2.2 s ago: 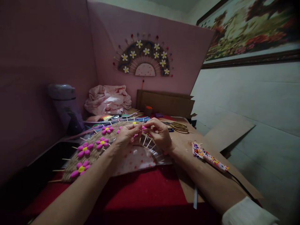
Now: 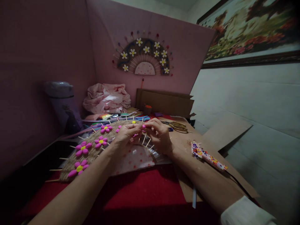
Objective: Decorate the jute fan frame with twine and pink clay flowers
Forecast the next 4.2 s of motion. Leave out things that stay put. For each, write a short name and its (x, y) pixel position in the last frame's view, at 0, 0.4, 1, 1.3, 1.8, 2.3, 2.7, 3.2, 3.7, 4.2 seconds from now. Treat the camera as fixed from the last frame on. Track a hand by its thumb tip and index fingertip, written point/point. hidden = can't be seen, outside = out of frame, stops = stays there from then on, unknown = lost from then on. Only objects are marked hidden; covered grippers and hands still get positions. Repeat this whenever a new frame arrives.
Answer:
left hand: (146, 127)/(143, 128) (145, 127)/(144, 130) (145, 126)/(143, 129) (144, 128)/(143, 130) (145, 132)/(143, 135) (146, 132)/(144, 136) (147, 133)/(144, 136) (143, 135)/(144, 135) (146, 139)/(147, 134) (146, 140)/(145, 139)
right hand: (145, 129)/(142, 127) (144, 129)/(142, 125) (146, 126)/(144, 126) (154, 117)/(152, 119) (155, 117)/(157, 128) (153, 119)/(155, 127) stops

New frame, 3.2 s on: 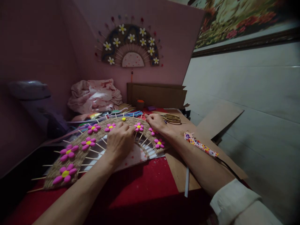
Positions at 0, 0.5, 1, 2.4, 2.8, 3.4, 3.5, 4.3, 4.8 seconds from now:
left hand: (133, 132)/(134, 132) (136, 136)/(137, 131) (136, 136)/(136, 135) (140, 134)/(135, 138) (143, 136)/(137, 133) (138, 134)/(137, 131) (137, 135)/(138, 130) (135, 134)/(136, 133) (134, 131)/(134, 135)

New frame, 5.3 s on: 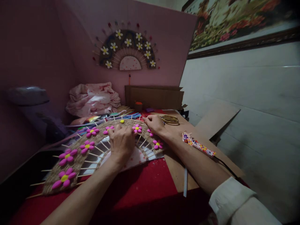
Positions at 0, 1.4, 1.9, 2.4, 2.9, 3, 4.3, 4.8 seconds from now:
left hand: (136, 132)/(134, 134) (135, 137)/(137, 133) (135, 137)/(139, 131) (134, 138)/(135, 141) (135, 136)/(134, 137) (132, 134)/(133, 135) (136, 133)/(140, 132) (127, 126)/(131, 124)
right hand: (142, 117)/(145, 124) (143, 118)/(146, 124) (142, 117)/(145, 124) (143, 118)/(145, 124) (142, 117)/(145, 124) (142, 117)/(145, 124) (123, 113)/(126, 118) (119, 115)/(122, 119)

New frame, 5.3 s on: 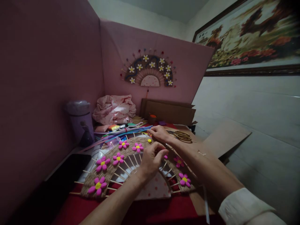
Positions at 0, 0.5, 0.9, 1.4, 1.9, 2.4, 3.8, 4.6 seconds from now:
jute fan with pink flowers: (140, 165) (133, 163) stops
pink clay packet: hidden hidden hidden (109, 138) (109, 138) (102, 134) (172, 130) (171, 138)
bunch of colored pipe cleaners: (123, 132) (123, 132) (120, 134) (118, 125) (118, 126) (127, 130) stops
left hand: (166, 150)/(165, 152) (158, 153)/(163, 151) (159, 156)/(161, 152) (161, 157)/(161, 151) (162, 158)/(164, 152) (164, 164)/(168, 159) (180, 192)/(176, 173) (182, 191)/(173, 169)
right hand: (147, 130)/(150, 137) (142, 129)/(142, 130) (121, 136)/(117, 141) (119, 130)/(117, 132) (118, 130)/(118, 133) (99, 139)/(105, 132) (173, 126)/(171, 127) (169, 132)/(167, 134)

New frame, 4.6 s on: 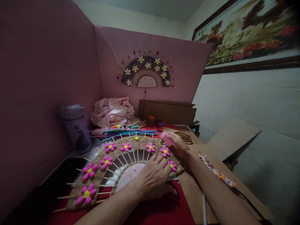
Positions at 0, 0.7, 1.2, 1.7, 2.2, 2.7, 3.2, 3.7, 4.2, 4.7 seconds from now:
pink clay packet: (167, 139) (160, 136) (155, 157) (157, 160) (157, 160) (157, 160) (153, 157) (151, 155) (151, 155) (146, 153)
orange, yellow and black clay packet: (117, 126) (117, 126) (117, 126) (117, 126) (117, 126) (117, 126) (117, 126) (113, 132) (116, 129) (117, 134)
left hand: (178, 197)/(169, 172) (149, 143)/(153, 143) (153, 148)/(154, 155) (157, 153)/(158, 157) (157, 154)/(158, 157) (158, 155)/(159, 157) (151, 150)/(153, 154) (149, 148)/(151, 152) (148, 148)/(150, 151) (144, 145)/(146, 150)
right hand: (165, 134)/(164, 136) (157, 142)/(156, 128) (143, 126)/(141, 127) (137, 129)/(135, 127) (139, 135)/(135, 135) (131, 130)/(132, 130) (118, 135)/(119, 132) (122, 135)/(123, 132) (125, 130)/(124, 127) (120, 122)/(116, 122)

